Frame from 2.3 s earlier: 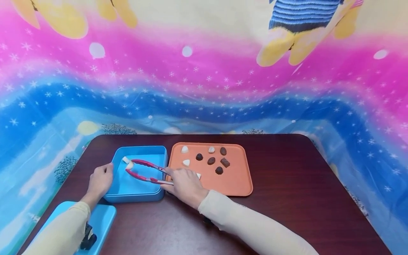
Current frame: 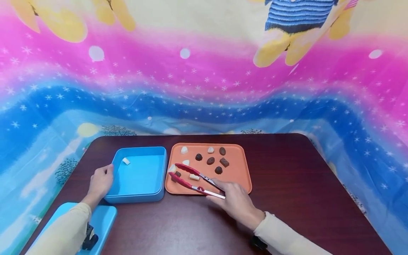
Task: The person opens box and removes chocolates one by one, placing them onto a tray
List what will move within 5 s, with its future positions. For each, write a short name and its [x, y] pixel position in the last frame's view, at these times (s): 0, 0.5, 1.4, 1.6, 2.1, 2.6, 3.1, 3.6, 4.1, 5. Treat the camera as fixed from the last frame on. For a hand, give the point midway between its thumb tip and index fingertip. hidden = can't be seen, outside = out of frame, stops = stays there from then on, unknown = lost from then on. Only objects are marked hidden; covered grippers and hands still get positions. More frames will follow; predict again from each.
red-tipped metal tongs: [200, 182] [216, 186] [243, 194] [250, 194] [260, 192] [262, 191] [259, 189] [248, 183] [229, 180] [203, 179]
oval white chocolate: [172, 169] [187, 172] [213, 177] [220, 176] [231, 174] [234, 176] stops
right hand: [211, 190] [225, 194] [253, 202] [259, 202] [269, 201] [272, 200] [267, 196] [255, 189] [236, 187] [211, 184]

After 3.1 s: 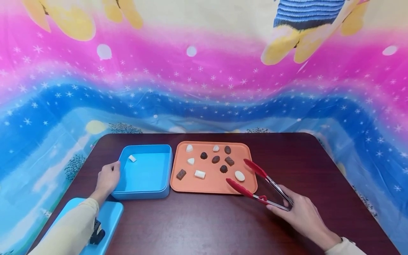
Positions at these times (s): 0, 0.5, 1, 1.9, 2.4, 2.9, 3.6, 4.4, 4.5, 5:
red-tipped metal tongs: [265, 188] [254, 183] [234, 179] [208, 178] [197, 175] [185, 171] [166, 169] [152, 167] [151, 167] [148, 164]
right hand: [273, 196] [261, 189] [242, 186] [217, 182] [205, 181] [193, 176] [171, 176] [159, 172] [158, 172] [155, 171]

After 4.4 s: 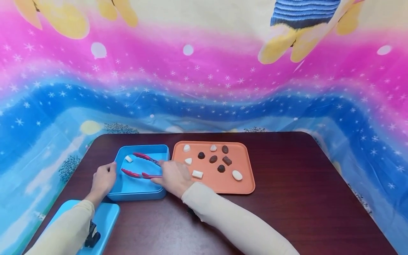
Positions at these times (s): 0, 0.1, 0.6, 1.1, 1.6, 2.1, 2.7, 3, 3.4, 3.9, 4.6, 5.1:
red-tipped metal tongs: [149, 168] [148, 167] [145, 165] [143, 167] [142, 167] [142, 165] [145, 166] [145, 169] [153, 171] [162, 174] [175, 179] [189, 183]
triangular white chocolate: [128, 159] [128, 159] [128, 159] [126, 160] [127, 159] [127, 159] [125, 159] [124, 161] [128, 162] [136, 165] [146, 167] [158, 171]
right hand: [156, 172] [155, 173] [151, 171] [152, 175] [150, 172] [151, 171] [153, 174] [154, 176] [161, 178] [171, 182] [184, 185] [197, 190]

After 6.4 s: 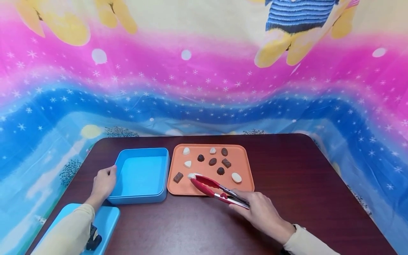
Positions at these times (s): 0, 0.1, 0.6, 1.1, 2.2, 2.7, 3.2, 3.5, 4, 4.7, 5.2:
red-tipped metal tongs: [223, 192] [226, 193] [239, 195] [246, 195] [248, 191] [247, 186] [247, 183] [249, 182] [257, 175] [263, 170] [269, 168]
triangular white chocolate: [192, 176] [195, 176] [207, 178] [214, 179] [217, 182] stops
right hand: [231, 200] [234, 200] [247, 202] [254, 201] [258, 196] [256, 193] [255, 191] [258, 189] [265, 183] [270, 178] [276, 175]

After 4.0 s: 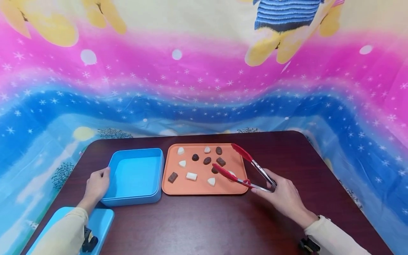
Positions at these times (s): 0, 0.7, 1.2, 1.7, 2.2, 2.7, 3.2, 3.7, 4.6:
red-tipped metal tongs: [250, 173] [257, 167] [262, 166] [270, 162] [272, 160] [272, 162] [271, 162] [270, 162] hidden
right hand: [258, 180] [264, 175] [269, 172] [275, 168] [278, 167] [277, 171] [276, 178] [276, 180] unknown

